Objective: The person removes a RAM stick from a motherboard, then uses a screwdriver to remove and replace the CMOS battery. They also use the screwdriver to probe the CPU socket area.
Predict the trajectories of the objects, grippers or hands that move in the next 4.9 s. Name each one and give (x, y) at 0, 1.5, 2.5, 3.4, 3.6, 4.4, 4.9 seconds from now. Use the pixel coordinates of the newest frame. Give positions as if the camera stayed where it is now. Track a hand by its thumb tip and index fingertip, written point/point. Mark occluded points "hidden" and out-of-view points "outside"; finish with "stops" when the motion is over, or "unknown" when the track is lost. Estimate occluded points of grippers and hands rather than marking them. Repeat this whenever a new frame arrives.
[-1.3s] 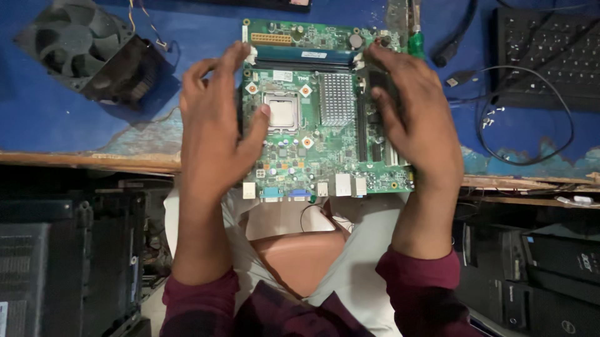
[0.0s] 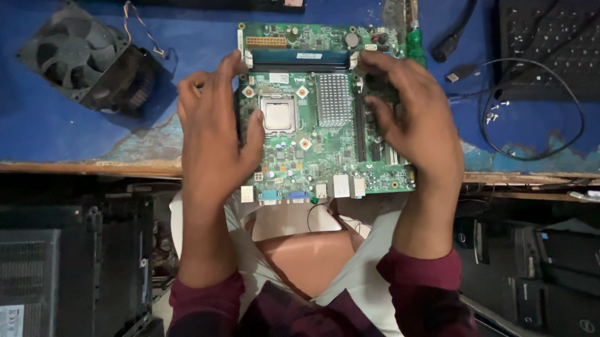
left hand: (257, 116)/(234, 56) (248, 112)/(229, 48) (247, 112)/(228, 47) (247, 114)/(234, 49) (247, 118)/(234, 40) stops
right hand: (367, 100)/(367, 53) (365, 92)/(365, 56) (369, 92)/(365, 50) (365, 93)/(362, 49) (364, 92)/(364, 41) (384, 85)/(354, 41) (382, 86)/(348, 40)

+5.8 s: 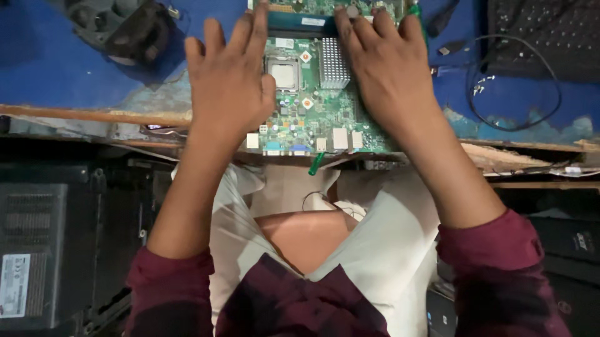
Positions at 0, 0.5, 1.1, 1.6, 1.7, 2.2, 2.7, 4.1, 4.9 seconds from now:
blue RAM stick: (302, 22) (299, 17) (305, 8) (305, 0) outside (325, 46) (321, 51) (335, 65) (400, 46)
left hand: (265, 79)/(255, 2) (260, 77)/outside (258, 73)/(252, 5) (255, 71)/outside (261, 63)/outside (263, 64)/(267, 58) (260, 55)/(262, 63) (288, 78)/(285, 77) (302, 95)/(295, 86)
right hand: (361, 51)/(351, 9) (372, 62)/(359, 1) (370, 57)/(362, 6) (369, 61)/outside (363, 55)/outside (383, 52)/(394, 36) (377, 61)/(389, 28) (387, 41)/(385, 38) (430, 35)/(423, 25)

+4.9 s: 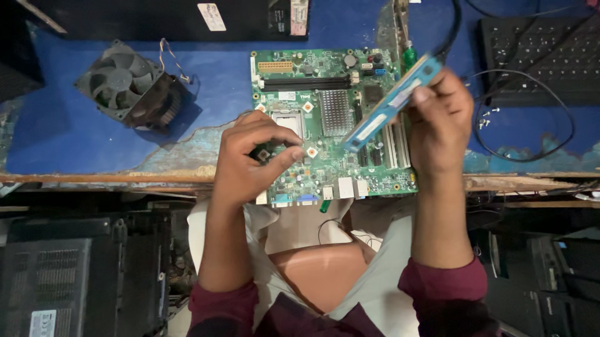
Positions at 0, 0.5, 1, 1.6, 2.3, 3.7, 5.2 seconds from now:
blue RAM stick: (393, 103) (378, 125) (394, 112) (421, 49) (349, 65) (298, 55) (294, 72)
left hand: (303, 154)/(295, 146) (302, 154)/(295, 144) (296, 147)/(293, 134) (287, 139)/(283, 130) (284, 125)/(281, 122) (265, 115)/(244, 86) (263, 113)/(236, 75)
right hand: (420, 92)/(412, 84) (385, 105)/(384, 91) (401, 86)/(412, 75) (411, 73)/(426, 61) (369, 76)/(374, 67) (326, 60)/(324, 49) (335, 75)/(328, 62)

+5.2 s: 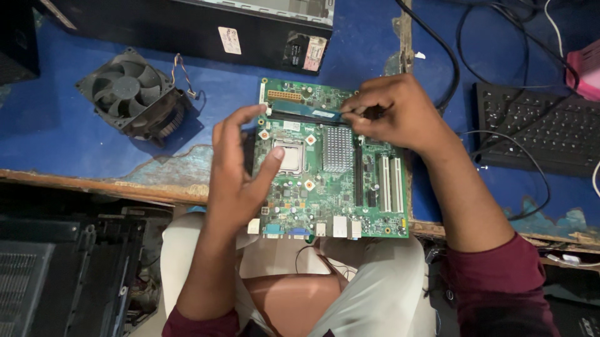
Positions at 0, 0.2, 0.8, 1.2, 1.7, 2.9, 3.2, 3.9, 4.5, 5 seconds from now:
blue RAM stick: (308, 111) (308, 104) (307, 105) (302, 116) (300, 116) (303, 121) (321, 126) (369, 157) stops
left hand: (278, 152)/(257, 111) (285, 157)/(256, 103) (285, 156)/(254, 104) (287, 157)/(254, 105) (287, 158)/(272, 107) (280, 135)/(282, 112) (279, 132)/(286, 116) (266, 112)/(265, 107) (274, 199)/(268, 185) (286, 242)/(271, 221)
right hand: (348, 122)/(343, 110) (350, 119)/(348, 108) (345, 120)/(342, 106) (342, 121)/(336, 111) (343, 122)/(333, 110) (349, 121)/(338, 116) (371, 102)/(368, 96) (412, 100)/(417, 86) (401, 126)/(406, 104) (397, 119)/(403, 103)

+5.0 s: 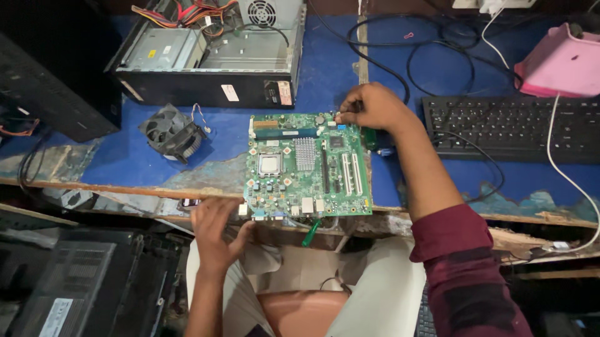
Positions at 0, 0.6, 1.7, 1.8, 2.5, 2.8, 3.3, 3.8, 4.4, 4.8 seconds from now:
green motherboard: (304, 163) (299, 173) (297, 178) (299, 182) (289, 164) (283, 168) (290, 165) (289, 160) stops
green-handled screwdriver: (369, 134) (369, 134) (369, 134) (369, 134) (369, 134) (369, 134) (369, 134) (369, 134) (377, 131) (398, 137)
left hand: (255, 220)/(239, 200) (236, 212)/(224, 194) (278, 226)/(237, 190) (276, 224)/(235, 187) (242, 143)/(232, 115) (239, 135)/(230, 112) (267, 162)/(257, 144) (267, 148)/(251, 136) (238, 154)/(232, 150) (330, 235)/(325, 157)
right hand: (336, 123)/(341, 112) (344, 130)/(362, 127) (337, 144)/(350, 138) (338, 146)/(348, 139) (344, 168)/(356, 165) (340, 165)/(340, 164) (393, 88)/(399, 87) (376, 158)/(394, 145) (391, 156)/(400, 148) (420, 151)/(439, 133)

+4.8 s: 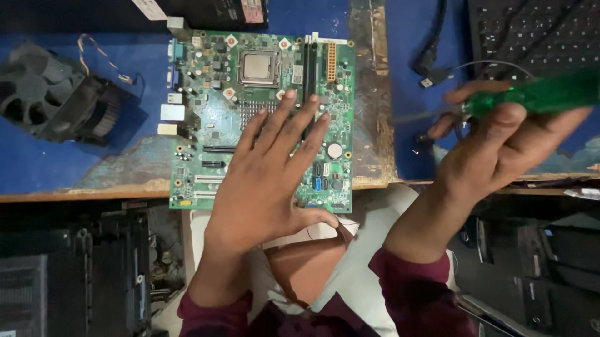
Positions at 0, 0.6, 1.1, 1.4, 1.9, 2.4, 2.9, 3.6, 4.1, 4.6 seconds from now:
green-handled screwdriver: (487, 105) (439, 97) (444, 95) (430, 97) (418, 108) (419, 128) (417, 167) (418, 164) (427, 109) (422, 131)
left hand: (338, 231)/(327, 115) (341, 223)/(319, 119) (341, 228)/(319, 118) (346, 227)/(321, 116) (346, 225)/(322, 116) (346, 228)/(321, 114) (345, 229)/(319, 116) (342, 229)/(315, 118) (345, 226)/(329, 142) (345, 222)/(329, 159)
right hand: (501, 111)/(543, 72) (397, 111)/(407, 95) (401, 108)/(430, 86) (395, 112)/(425, 87) (379, 121)/(408, 98) (378, 138)/(405, 118) (371, 171)/(401, 164) (385, 167)/(388, 162) (389, 119)/(402, 112) (374, 136)/(392, 128)

